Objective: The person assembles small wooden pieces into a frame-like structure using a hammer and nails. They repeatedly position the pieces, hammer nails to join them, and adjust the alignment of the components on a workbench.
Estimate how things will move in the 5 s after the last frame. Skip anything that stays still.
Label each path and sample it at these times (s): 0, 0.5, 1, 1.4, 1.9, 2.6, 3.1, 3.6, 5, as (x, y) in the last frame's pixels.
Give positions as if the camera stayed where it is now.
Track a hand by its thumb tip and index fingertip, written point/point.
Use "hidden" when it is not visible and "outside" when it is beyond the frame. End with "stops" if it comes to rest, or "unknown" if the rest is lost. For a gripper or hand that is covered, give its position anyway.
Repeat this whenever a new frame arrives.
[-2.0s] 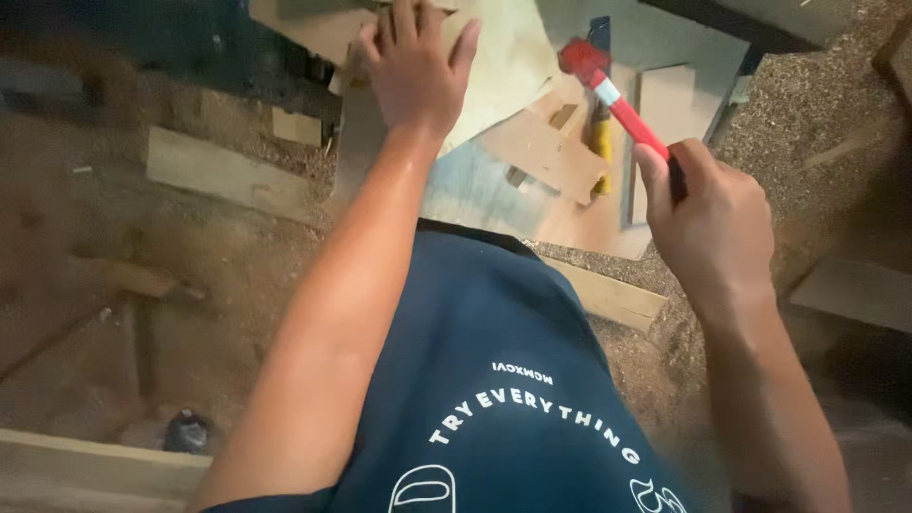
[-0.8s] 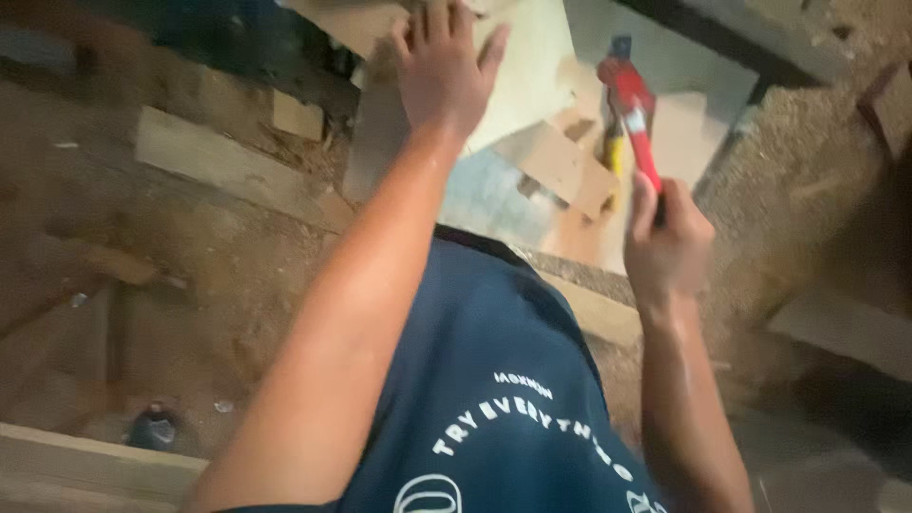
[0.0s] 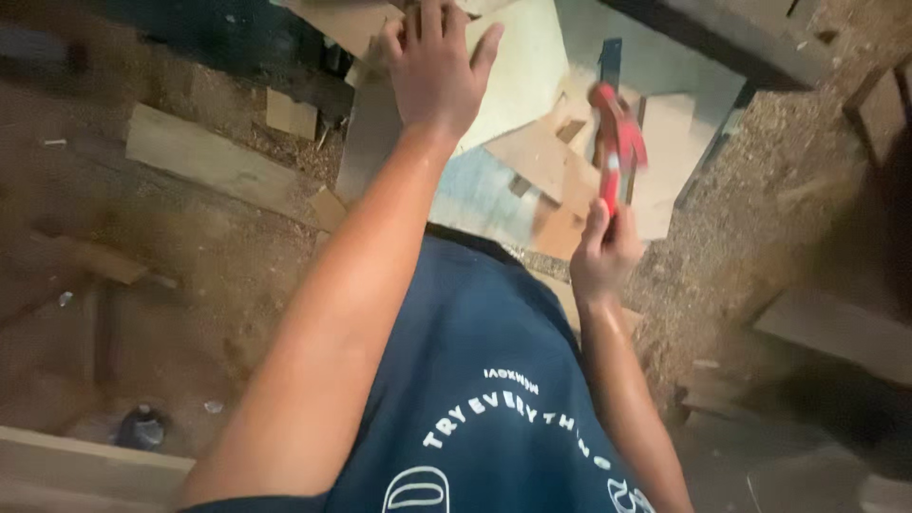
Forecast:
red claw hammer: (614, 168) (602, 185) (587, 174) (659, 184) (753, 231) (629, 126) (638, 74) (623, 97) (624, 91)
square plywood panel, brown and cream faces: (499, 74) (500, 80) (525, 72) (563, 159) (542, 114) (512, 136) (508, 125) (525, 118) (519, 119)
left hand: (502, 39)/(464, 23) (498, 40)/(465, 28) (522, 37)/(481, 11) (525, 167)/(510, 167) (533, 180)/(529, 124) (543, 142)/(496, 75) (538, 97)/(507, 62) (552, 46)/(519, 84) (561, 50)/(550, 58)
right hand: (602, 210)/(599, 214) (598, 216)/(596, 216) (582, 208)/(585, 215) (639, 216)/(623, 221) (742, 240)/(763, 207) (662, 34)/(641, 103) (640, 19)/(635, 67) (624, 50)/(605, 96) (674, 18)/(654, 86)

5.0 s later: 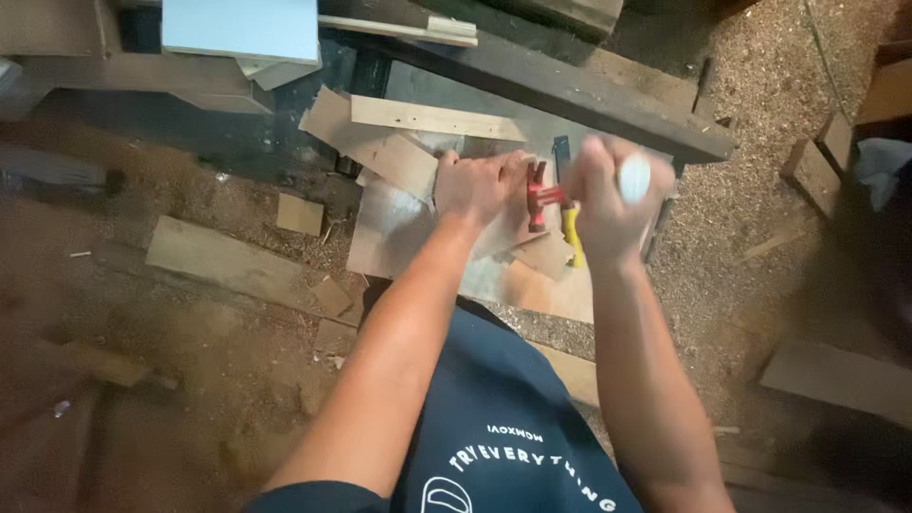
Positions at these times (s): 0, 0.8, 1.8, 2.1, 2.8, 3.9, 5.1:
red claw hammer: (567, 191) (549, 112) (562, 205) (570, 228) (605, 262) (623, 270) (636, 264)
square plywood panel, brown and cream faces: (493, 211) (488, 186) (488, 192) (500, 194) (578, 264) stops
narrow wooden strip with nail holes: (436, 120) (436, 120) (436, 120) (436, 120) (450, 138) (411, 169) (331, 80)
left hand: (520, 158)/(513, 162) (512, 167)/(498, 189) (502, 159)/(499, 168) (508, 146)/(498, 147) (541, 162)/(546, 138) (373, 135)/(421, 144) (434, 133)/(420, 107)
right hand: (592, 144)/(587, 187) outside (605, 236)/(599, 266) (607, 297)/(598, 311) (641, 312)/(626, 325) (666, 310)/(646, 321) (664, 291)/(646, 302)

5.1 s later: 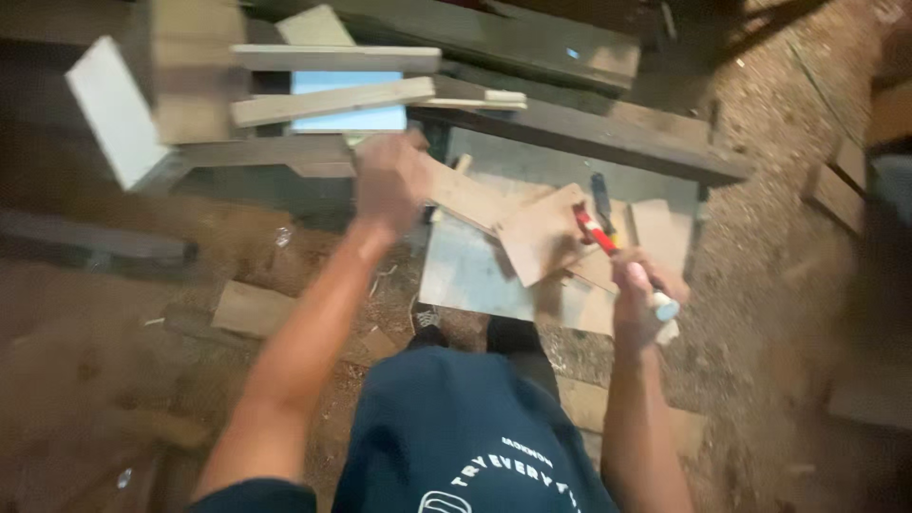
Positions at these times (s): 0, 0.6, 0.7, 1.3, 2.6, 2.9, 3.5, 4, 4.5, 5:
red claw hammer: (610, 249) (646, 289) (642, 308) (602, 250) (606, 252) (594, 234) (553, 203) stops
square plywood panel, brown and cream faces: (544, 234) (490, 206) (442, 202) (176, 114) (186, 133) stops
narrow wooden strip with nail holes: (333, 101) (333, 101) (333, 101) (333, 101) (333, 101) (333, 101) (330, 122) (366, 120) (172, 88) (181, 135)
blue and cream panel with attached strip: (346, 93) (346, 93) (346, 93) (346, 93) (346, 93) (346, 93) (346, 93) (346, 93) (346, 93) (343, 120)
left hand: (426, 164)/(414, 145) (448, 237)/(448, 238) (411, 231)/(409, 227) (189, 159)/(195, 161) outside (628, 433)/(632, 427) (337, 129)/(308, 91) (364, 130)/(358, 94) (205, 128)/(166, 117) (336, 87)/(327, 61)
right hand: (638, 269)/(626, 284) (711, 305)/(709, 305) (700, 296)/(710, 305) (636, 340)/(643, 318) (565, 287)/(572, 308) (562, 272)/(566, 293) (532, 243)/(532, 262) stops

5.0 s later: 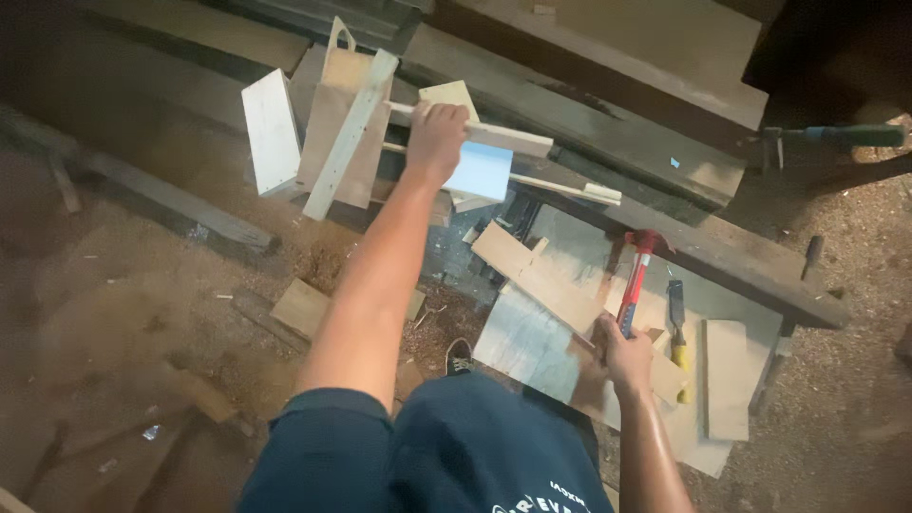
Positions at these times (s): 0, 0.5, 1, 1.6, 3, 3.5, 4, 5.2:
red claw hammer: (634, 282) (642, 285) (674, 305) (704, 356) (705, 367) (698, 358) (684, 354) (696, 327)
narrow wooden strip with nail holes: (351, 135) (351, 135) (351, 135) (377, 135) (594, 284) (590, 284) (585, 284) (575, 298)
blue and cream panel with attached strip: (472, 162) (584, 166) (558, 315) (581, 320) (565, 309) (560, 308) (559, 308) (567, 307)
left hand: (465, 136)/(466, 114) (583, 144)/(583, 123) (576, 296)/(576, 282) (382, 140)/(341, 119) (587, 290)/(598, 271) (582, 291)/(596, 272) (583, 290)/(595, 273) (571, 302)/(581, 289)
right hand: (605, 318)/(601, 337) (614, 323)/(611, 341) (650, 347)/(648, 363) (669, 388)/(665, 402) (668, 389)/(665, 407) (662, 381)/(661, 405) (658, 378)/(651, 396) (690, 369)/(710, 361)

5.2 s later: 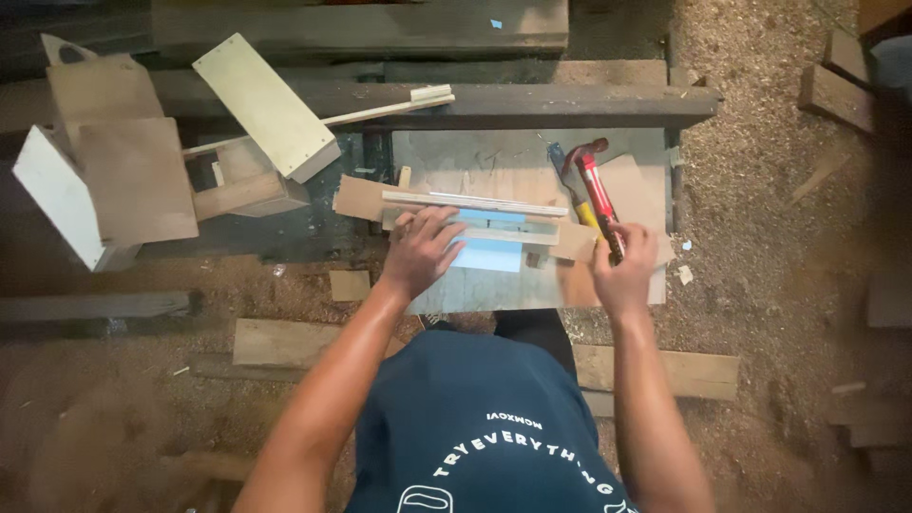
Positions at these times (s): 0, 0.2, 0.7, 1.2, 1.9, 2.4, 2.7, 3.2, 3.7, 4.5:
blue and cream panel with attached strip: (479, 239) (469, 226) stops
left hand: (459, 243)/(459, 228) (433, 241)/(413, 220) (387, 236)/(384, 228) (358, 133)/(354, 98) (367, 162)/(354, 110) (355, 165)/(352, 119) (354, 166)/(350, 119) (374, 233)/(362, 201) (301, 157)/(316, 161) (418, 239)/(388, 198)
right hand: (601, 246)/(614, 230) (563, 254)/(579, 229) (466, 254)/(478, 207) (449, 245)/(452, 200) (444, 249)/(448, 206) (447, 253)/(452, 212) (448, 253)/(451, 214) (453, 248)/(452, 210) (451, 252)/(449, 214) (487, 242)/(496, 204)

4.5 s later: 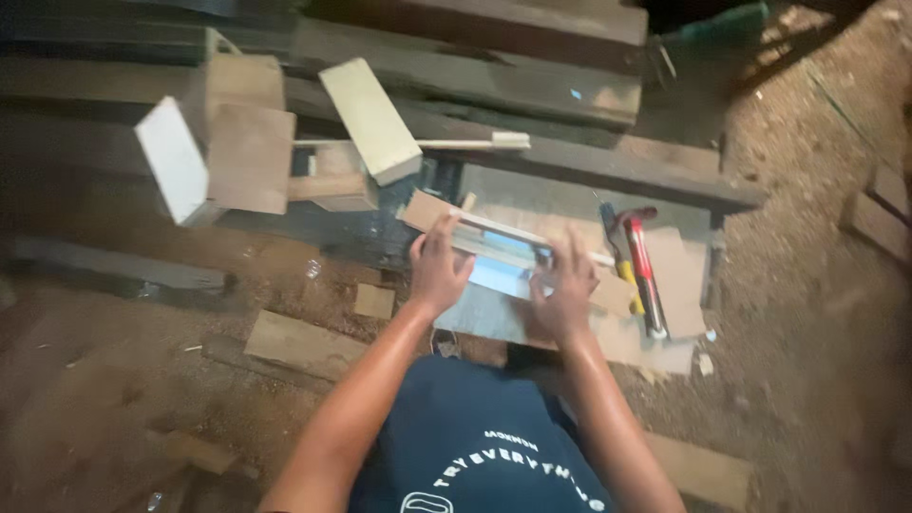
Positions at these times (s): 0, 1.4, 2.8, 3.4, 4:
narrow wooden strip with nail holes: (506, 256) (545, 273) (594, 267) (596, 268) (604, 238)
left hand: (471, 259)/(455, 218) (484, 273)/(489, 274) (482, 308)/(483, 296) (472, 268)/(451, 245) (482, 268)/(462, 259)
right hand: (533, 275)/(549, 242) (580, 321)/(590, 305) (585, 329)/(594, 322) (577, 326)/(586, 320) (587, 299)/(600, 291)

